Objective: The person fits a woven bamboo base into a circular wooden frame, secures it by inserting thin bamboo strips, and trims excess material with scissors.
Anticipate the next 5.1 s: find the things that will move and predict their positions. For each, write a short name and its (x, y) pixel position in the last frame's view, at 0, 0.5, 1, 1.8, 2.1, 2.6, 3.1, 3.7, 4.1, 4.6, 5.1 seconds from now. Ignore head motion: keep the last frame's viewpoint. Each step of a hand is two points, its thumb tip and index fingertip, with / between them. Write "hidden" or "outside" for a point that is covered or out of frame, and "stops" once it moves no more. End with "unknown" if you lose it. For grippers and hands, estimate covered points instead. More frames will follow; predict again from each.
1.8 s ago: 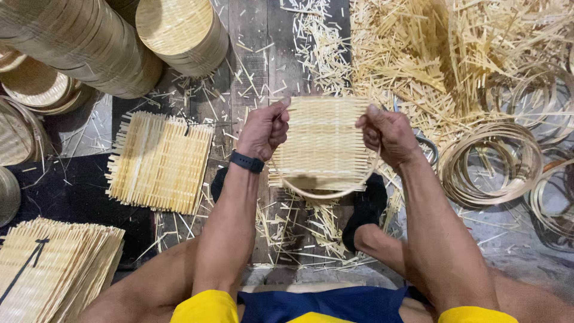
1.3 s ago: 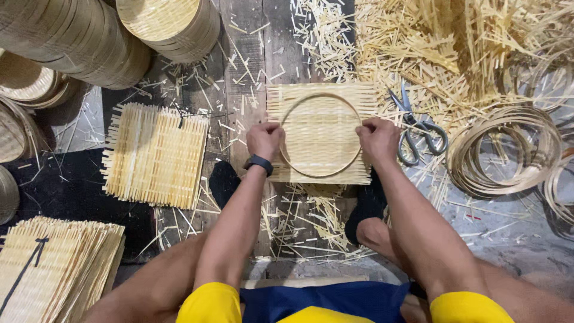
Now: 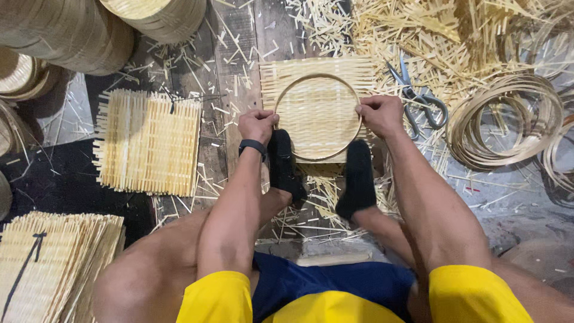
square woven bamboo mat: (317, 111) (317, 111) (326, 102) (316, 115) (314, 121) (316, 115) (312, 122) (309, 125) (308, 124) (322, 115) (312, 100)
thin bamboo hoop: (317, 118) (315, 116) (325, 109) (316, 113) (315, 120) (317, 113) (312, 120) (310, 125) (308, 123) (323, 115) (313, 99)
large metal scissors: (412, 97) (412, 97) (412, 97) (412, 97) (412, 97) (412, 97) (412, 97) (412, 97) (412, 97) (412, 97) (395, 98)
left hand: (276, 116)/(270, 113) (278, 110)/(273, 107) (315, 77)/(314, 74) (312, 70)/(306, 76) (311, 76)/(307, 79) (282, 73)/(273, 72) (277, 98)/(273, 104) (276, 103)/(273, 110) (274, 102)/(276, 112) (324, 92)/(308, 67) (299, 141)/(307, 131)
right hand: (358, 107)/(362, 103) (326, 123)/(338, 98) (301, 153)/(299, 125) (329, 75)/(331, 81) (331, 76)/(336, 98) (297, 69)/(305, 65) (289, 75)/(306, 86) (284, 79)/(299, 78) (280, 83)/(292, 89) (424, 84)/(435, 67) (395, 129)/(414, 113)

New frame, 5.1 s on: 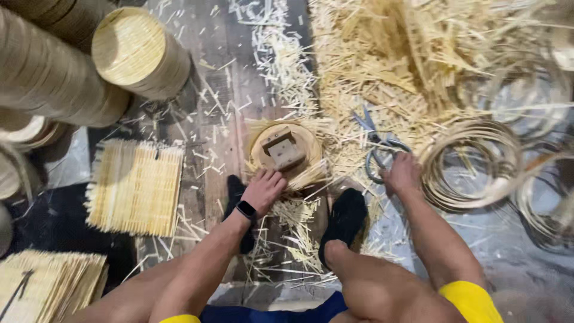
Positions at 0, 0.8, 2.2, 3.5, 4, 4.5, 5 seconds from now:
square woven bamboo mat: (287, 153) (289, 149) (299, 160) (291, 166) stops
thin bamboo hoop: (287, 153) (289, 149) (299, 160) (291, 166) stops
round wooden mold with handle: (285, 151) (289, 149) (301, 159) (293, 167) stops
large metal scissors: (378, 142) (372, 180) (334, 139) (328, 143) (330, 142) (326, 145) (326, 144)
left hand: (275, 192)/(281, 183) (311, 165)/(285, 125) (306, 174)/(292, 135) (300, 183)/(281, 139) (286, 193)/(296, 145) (303, 180)/(274, 143) (288, 187)/(292, 147)
right hand: (383, 172)/(402, 154) (363, 189)/(380, 183) (353, 148)/(363, 143) (345, 149)/(354, 146) (343, 150)/(355, 143) (341, 153)/(351, 143) (344, 149)/(352, 145)

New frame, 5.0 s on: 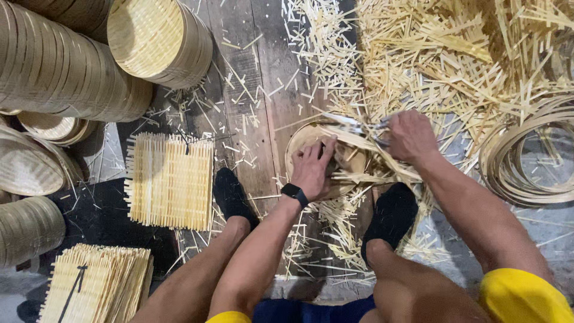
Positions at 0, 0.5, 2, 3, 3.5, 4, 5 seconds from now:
square woven bamboo mat: (326, 159) (321, 159) (322, 153) (347, 167) (337, 168) (340, 140) (332, 157)
thin bamboo hoop: (326, 159) (321, 159) (322, 153) (347, 167) (337, 168) (340, 143) (332, 159)
round wooden mold with handle: (328, 159) (323, 160) (322, 155) (343, 172) (336, 171) (339, 159) (334, 174)
large metal scissors: (371, 131) (376, 133) (437, 94) (434, 100) stops
left hand: (325, 179)/(331, 136) (319, 176)/(344, 150) (307, 119)/(303, 117) (340, 130)/(339, 135) (296, 146)/(295, 151) (311, 156)/(313, 142) (322, 166)/(324, 149)
right hand: (391, 135)/(402, 129) (395, 142)/(407, 138) (413, 132)/(429, 119) (372, 151)/(378, 152) (369, 163)/(376, 162) (363, 163)/(377, 123) (340, 167)/(333, 142)

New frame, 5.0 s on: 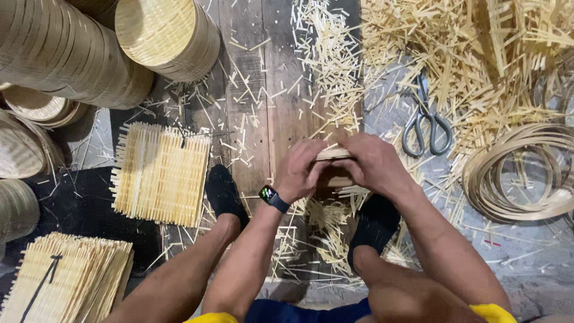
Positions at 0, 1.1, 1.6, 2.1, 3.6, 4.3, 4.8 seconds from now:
square woven bamboo mat: (333, 153) (335, 145) (329, 155) (331, 162) (315, 152) (302, 155) (299, 153)
thin bamboo hoop: (333, 155) (335, 147) (329, 155) (331, 162) (315, 152) (302, 155) (299, 153)
round wooden mold with handle: (334, 170) (335, 161) hidden hidden (324, 146) (334, 159) (400, 155)
left hand: (322, 162)/(325, 146) (321, 151)/(323, 135) (337, 191)/(343, 183) (318, 157)/(302, 135) (277, 134)/(284, 123) (271, 137)/(279, 140) (278, 175)/(279, 178)
right hand: (341, 164)/(336, 139) (340, 146)/(346, 132) (360, 152)/(367, 138) (338, 156)/(352, 137) (332, 194)/(337, 176) (334, 183)/(347, 138) (410, 175)/(422, 145)

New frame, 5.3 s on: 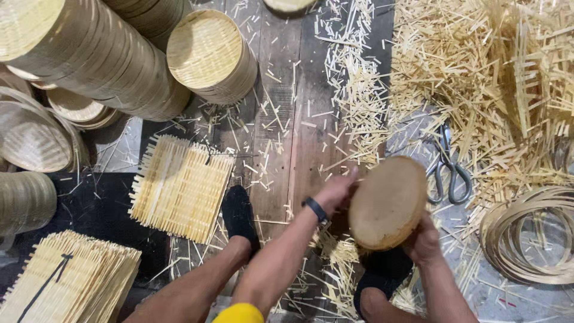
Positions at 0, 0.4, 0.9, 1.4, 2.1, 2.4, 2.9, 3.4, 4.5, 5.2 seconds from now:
round wooden mold with handle: (387, 203) (332, 177) (335, 174) (335, 174) hidden hidden hidden hidden hidden hidden
square woven bamboo mat: (183, 188) (183, 188) (180, 179) (183, 180) (332, 192) (334, 186) (344, 177) stops
thin bamboo hoop: hidden hidden hidden hidden hidden hidden hidden outside (442, 315) (367, 209)
left hand: (353, 173)/(354, 188) (270, 171)/(259, 157) (220, 187)/(205, 182) (185, 158)/(184, 155) (330, 238)/(340, 231) (296, 181)/(285, 172) (299, 177)/(287, 170) (283, 155)/(261, 145) (398, 239)/(390, 232) (309, 149)/(309, 170)
right hand: (418, 213)/(399, 195) (366, 195)/(362, 186) (381, 208)/(373, 208) (378, 210)/(372, 210) (381, 193)/(378, 190) (375, 194)/(379, 190) (440, 201)/(452, 193) outside (415, 236)/(424, 225) (388, 165)/(382, 140)

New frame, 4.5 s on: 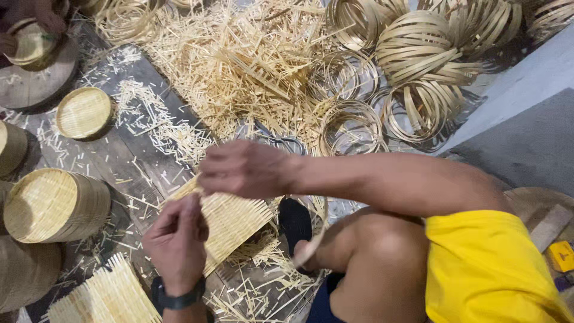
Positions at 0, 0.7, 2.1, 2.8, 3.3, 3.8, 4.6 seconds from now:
square woven bamboo mat: (224, 220) (224, 220) (224, 220) (224, 220) (224, 220) (220, 202) (228, 222)
thin bamboo hoop: (260, 220) (222, 211) (225, 213) (237, 203) (238, 206) (226, 212) (229, 222)
left hand: (191, 198)/(199, 202) (148, 204)/(162, 218) (196, 235)/(190, 234) (200, 224)/(200, 225) (203, 222)/(204, 222) (206, 197)/(202, 190) (208, 191)/(210, 193)
right hand: (208, 192)/(206, 183) (209, 177)/(197, 167) (247, 190)/(246, 184) (262, 184)/(265, 180) (260, 190)/(266, 186) (235, 255)/(222, 234) (218, 188)/(218, 189)

